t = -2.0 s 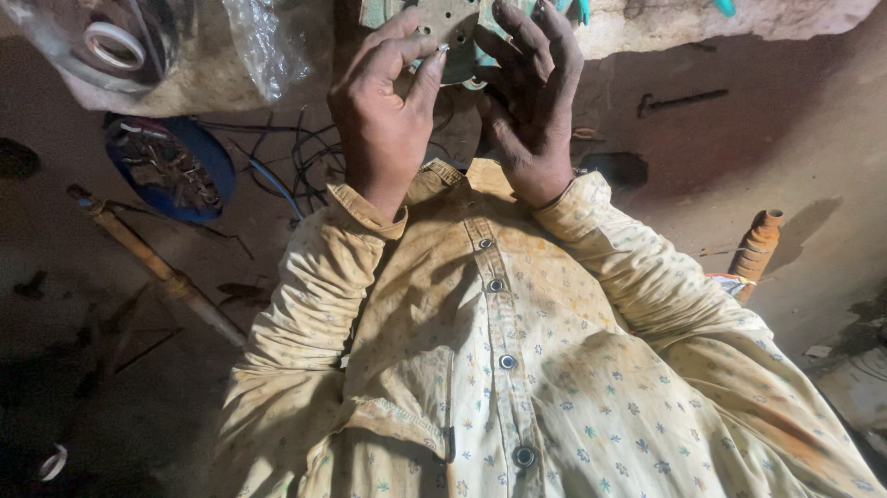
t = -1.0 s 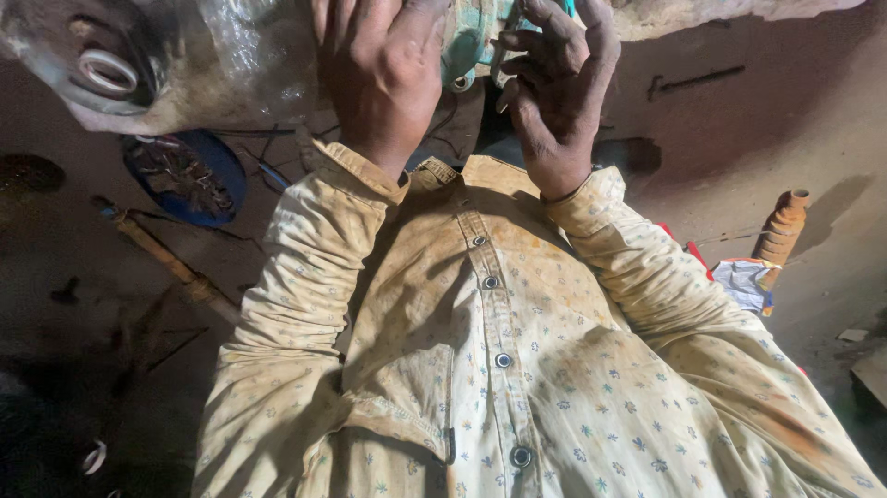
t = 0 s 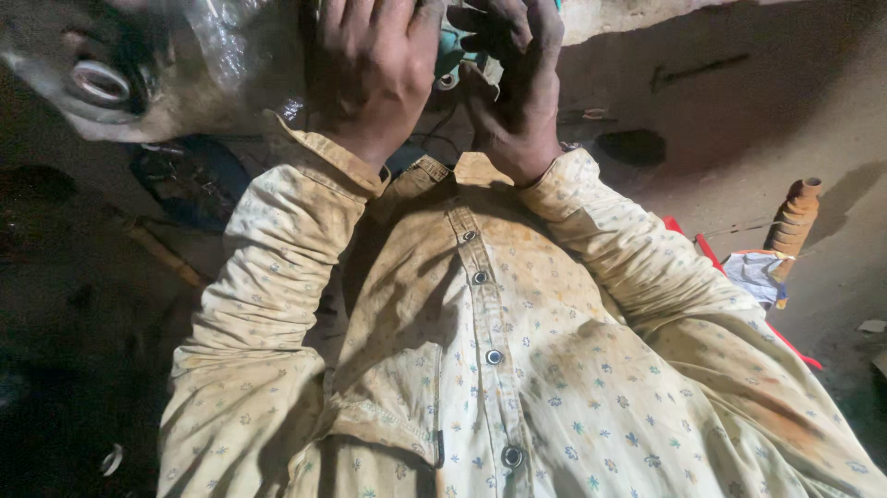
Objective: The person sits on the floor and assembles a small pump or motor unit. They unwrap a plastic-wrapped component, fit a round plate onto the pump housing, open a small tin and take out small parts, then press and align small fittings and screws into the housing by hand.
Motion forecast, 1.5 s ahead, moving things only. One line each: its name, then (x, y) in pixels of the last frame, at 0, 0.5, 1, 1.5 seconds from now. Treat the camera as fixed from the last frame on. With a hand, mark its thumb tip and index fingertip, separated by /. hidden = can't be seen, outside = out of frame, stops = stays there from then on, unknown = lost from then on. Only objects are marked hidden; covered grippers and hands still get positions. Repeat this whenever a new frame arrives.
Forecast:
green metal pump housing: (452, 39) (455, 34) (451, 39) (431, 43)
right hand: (467, 74)/outside (487, 72)/outside (484, 63)/outside (457, 26)/outside

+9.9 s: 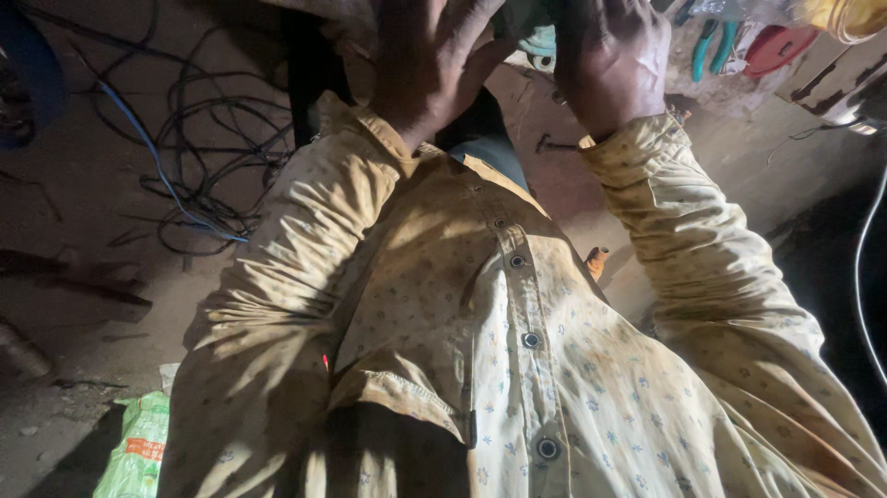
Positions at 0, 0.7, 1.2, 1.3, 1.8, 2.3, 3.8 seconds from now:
left hand: (501, 44)/outside (486, 58)/outside (487, 59)/(496, 1) (482, 59)/outside (486, 58)/outside (481, 54)/(474, 0) unknown

